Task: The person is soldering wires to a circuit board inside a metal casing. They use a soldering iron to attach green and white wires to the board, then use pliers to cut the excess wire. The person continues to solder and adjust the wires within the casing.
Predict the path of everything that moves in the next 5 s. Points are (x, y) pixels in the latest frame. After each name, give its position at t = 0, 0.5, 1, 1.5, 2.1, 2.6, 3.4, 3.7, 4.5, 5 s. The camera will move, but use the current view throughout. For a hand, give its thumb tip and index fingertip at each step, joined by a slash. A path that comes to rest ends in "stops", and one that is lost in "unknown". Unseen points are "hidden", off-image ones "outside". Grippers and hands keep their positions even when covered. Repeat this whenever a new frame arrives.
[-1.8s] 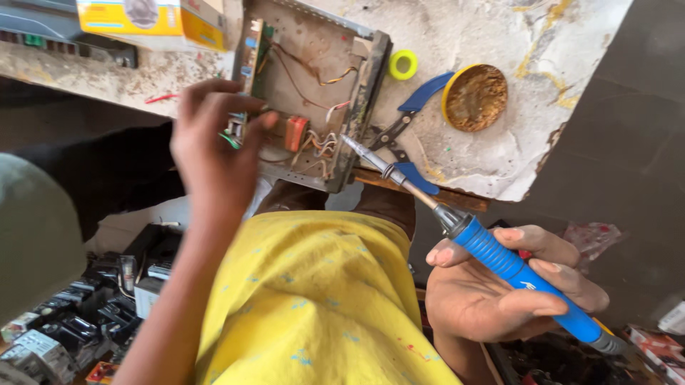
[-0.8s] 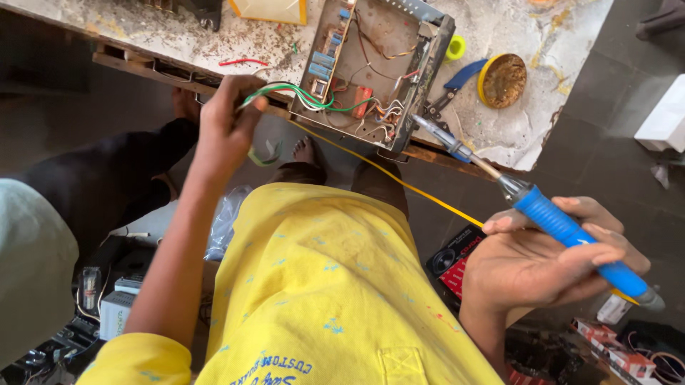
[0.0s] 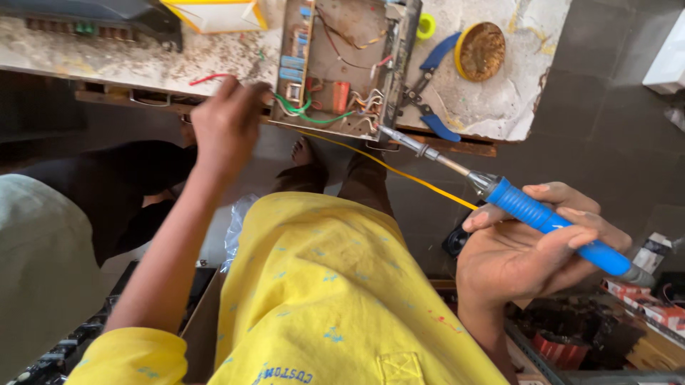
blue soldering iron: (512, 200) (508, 193) (558, 173) (583, 137) (527, 104) (464, 61) (426, 53) (427, 55) (422, 60) (419, 58)
open metal casing with circuit board: (340, 62) (340, 62) (340, 62) (340, 62) (343, 69) (349, 75) (358, 63) stops
green and white wire bundle: (287, 106) (285, 108) (255, 107) (328, 76) (302, 104) (305, 111) (312, 102) stops
left hand: (266, 98)/(265, 88) (259, 120)/(275, 94) (316, 131)/(320, 131) (330, 86)/(326, 84) (313, 77)/(311, 80) (310, 93)/(314, 94) (316, 83)/(319, 94) stops
right hand: (589, 228)/(568, 211) (587, 222)/(562, 206) (648, 195)/(612, 183) outside/(632, 153) (529, 120)/(597, 97) (468, 83)/(520, 39) (444, 65)/(469, 11) (442, 63)/(475, 17) (419, 87)/(472, 22) (428, 76)/(460, 20)

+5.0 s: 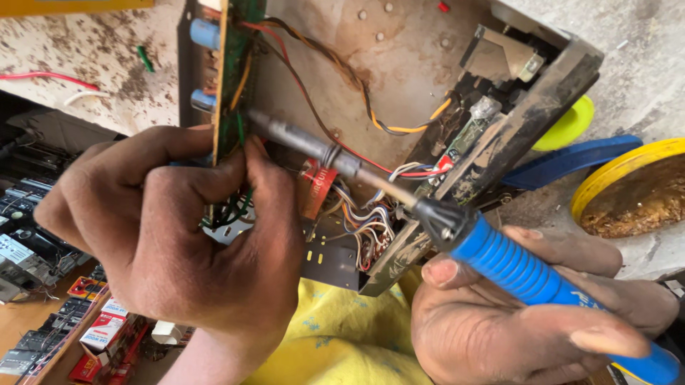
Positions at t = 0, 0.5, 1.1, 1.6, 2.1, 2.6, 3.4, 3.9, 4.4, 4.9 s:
blue soldering iron: (471, 237) (473, 231) (473, 226) (474, 228) (541, 275) outside (636, 294) (638, 277) outside outside
open metal casing with circuit board: (359, 120) (359, 121) (359, 121) (360, 122) (354, 121) (334, 132) (331, 134) (339, 133) (353, 116) (347, 104)
green and white wire bundle: (227, 209) (227, 211) (225, 211) (224, 211) (221, 210) (213, 207) (222, 192) (240, 192) (247, 199) (235, 197)
left hand: (248, 166)/(242, 205) (248, 173)/(241, 207) (246, 175)/(240, 205) (242, 180)/(237, 205) (239, 182)/(238, 203) (231, 181)/(228, 189) (240, 187)/(244, 171) (253, 175)/(252, 172) (264, 171)/(253, 172) (258, 180)/(248, 186)
right hand: (479, 238)/(626, 332) (473, 243)/(637, 317) (486, 230)/(637, 307) (468, 235)/(639, 305) (492, 272)/(628, 337) outside outside/(672, 337) outside outside outside

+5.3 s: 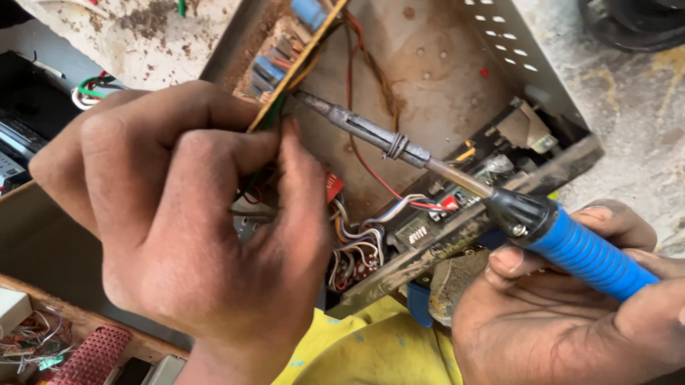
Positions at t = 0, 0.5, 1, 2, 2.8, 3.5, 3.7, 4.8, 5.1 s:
blue soldering iron: (541, 227) (543, 228) (532, 252) (492, 276) (485, 246) (534, 281) (553, 298) (394, 360) (363, 296)
open metal casing with circuit board: (396, 134) (399, 131) (400, 129) (397, 127) (391, 128) (383, 125) (381, 124) (332, 137) (332, 137)
green and white wire bundle: (94, 90) (94, 90) (94, 90) (231, 191) (225, 190) (220, 187) (223, 185) (116, 139) (116, 139)
left hand: (268, 168)/(270, 170) (268, 160)/(268, 164) (268, 157)/(269, 165) (272, 161)/(272, 177) (271, 169)/(270, 174) (280, 172)/(275, 177) (282, 170)/(277, 174) unknown
right hand: (657, 299)/(598, 259) (642, 293)/(588, 256) (629, 303)/(581, 267) (597, 309)/(561, 278) (584, 300)/(554, 276) (614, 307)/(578, 282) (635, 323)/(592, 296) outside/(418, 367) (398, 304)/(393, 288)

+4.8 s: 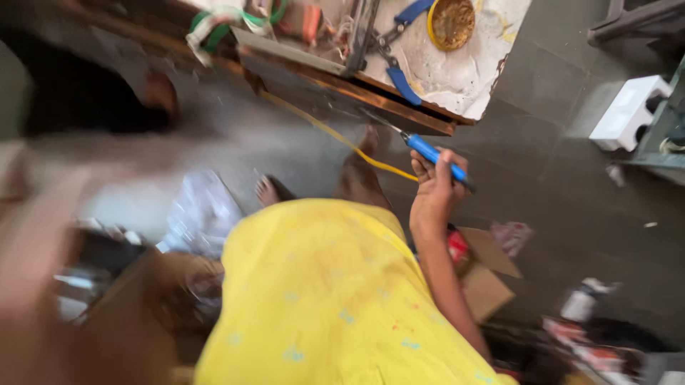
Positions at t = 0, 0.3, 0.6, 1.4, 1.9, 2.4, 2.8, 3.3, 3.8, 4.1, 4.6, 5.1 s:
blue soldering iron: (423, 149) (381, 125) (372, 120) (382, 120) stops
open metal casing with circuit board: (310, 21) (310, 21) (310, 21) (310, 21) (335, 14) (331, 1) (336, 5) outside (337, 1) (338, 3) (341, 2) outside
green and white wire bundle: (225, 24) (225, 24) (225, 24) (231, 32) (237, 29) (219, 12) (240, 31) (243, 29) (244, 36) (251, 45) (245, 42) (245, 23)
left hand: (157, 119)/(127, 99) (90, 302)/(58, 279) (154, 275)/(122, 247) (223, 53)/(198, 31) (230, 47)/(231, 39) (215, 27)/(225, 8) (225, 35)/(235, 26) (223, 52)/(242, 12) (238, 49)/(242, 33) (249, 45)/(252, 55) (240, 35)/(244, 57) (241, 29)/(239, 31)
right hand: (446, 152)/(442, 150) (402, 111)/(397, 116) (388, 112)/(379, 113) (279, 52)/(278, 35) (245, 51)/(253, 27) (254, 41)/(247, 13) (257, 46)/(259, 33) (257, 40)/(258, 19) (259, 40)/(267, 25) (267, 46)/(273, 29) (266, 41)/(278, 24) (263, 21)/(274, 9)

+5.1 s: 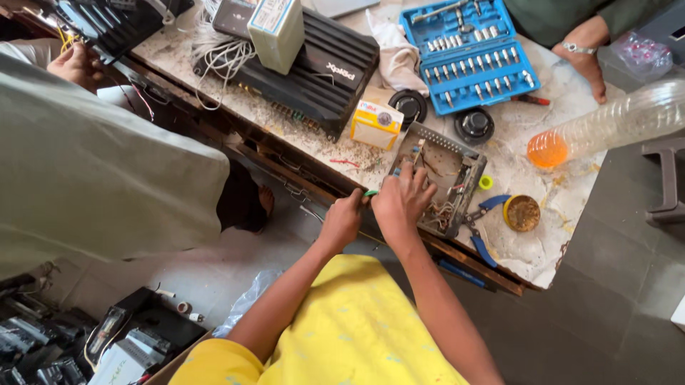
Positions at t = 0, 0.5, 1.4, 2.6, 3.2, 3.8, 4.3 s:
open metal casing with circuit board: (436, 179) (433, 180) (416, 192) (415, 189) (417, 191) (418, 192) (427, 192)
left hand: (365, 197)/(362, 197) (367, 193)/(369, 186) (361, 203)/(362, 200) (353, 197)/(357, 191) (355, 194)/(359, 192) (352, 194)/(362, 191) (431, 256)/(452, 231)
right hand: (380, 194)/(389, 188) (372, 197)/(385, 188) (444, 276)/(443, 273) (439, 244)/(427, 249) (439, 245)/(427, 249) (438, 248)/(420, 248) (439, 247)/(425, 242)

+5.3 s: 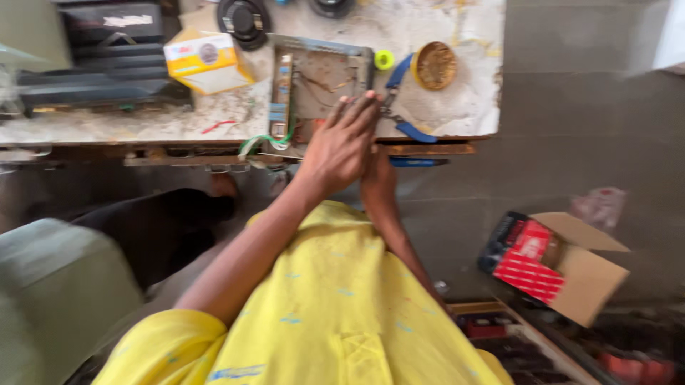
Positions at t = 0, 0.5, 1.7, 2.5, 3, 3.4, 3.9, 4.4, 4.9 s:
open metal casing with circuit board: (319, 96) (324, 99) outside (337, 184) (337, 152) (337, 150) (342, 153) (351, 164) (346, 157)
green and white wire bundle: (260, 142) (260, 142) outside (279, 70) (244, 61) stops
left hand: (372, 146)/(375, 112) (332, 159)/(330, 140) outside (306, 156)/(296, 142) (271, 136)/(285, 137) (279, 139)/(294, 137) (283, 159)/(294, 155) (282, 179)/(293, 176) (290, 177)/(292, 169)
right hand: (372, 145)/(363, 139) (383, 137)/(371, 148) (364, 112)/(385, 71) (313, 248)/(330, 240) (336, 225)/(330, 214) (345, 220)/(336, 208) (339, 228)/(340, 215) (335, 229)/(348, 214) (346, 228)/(348, 215)

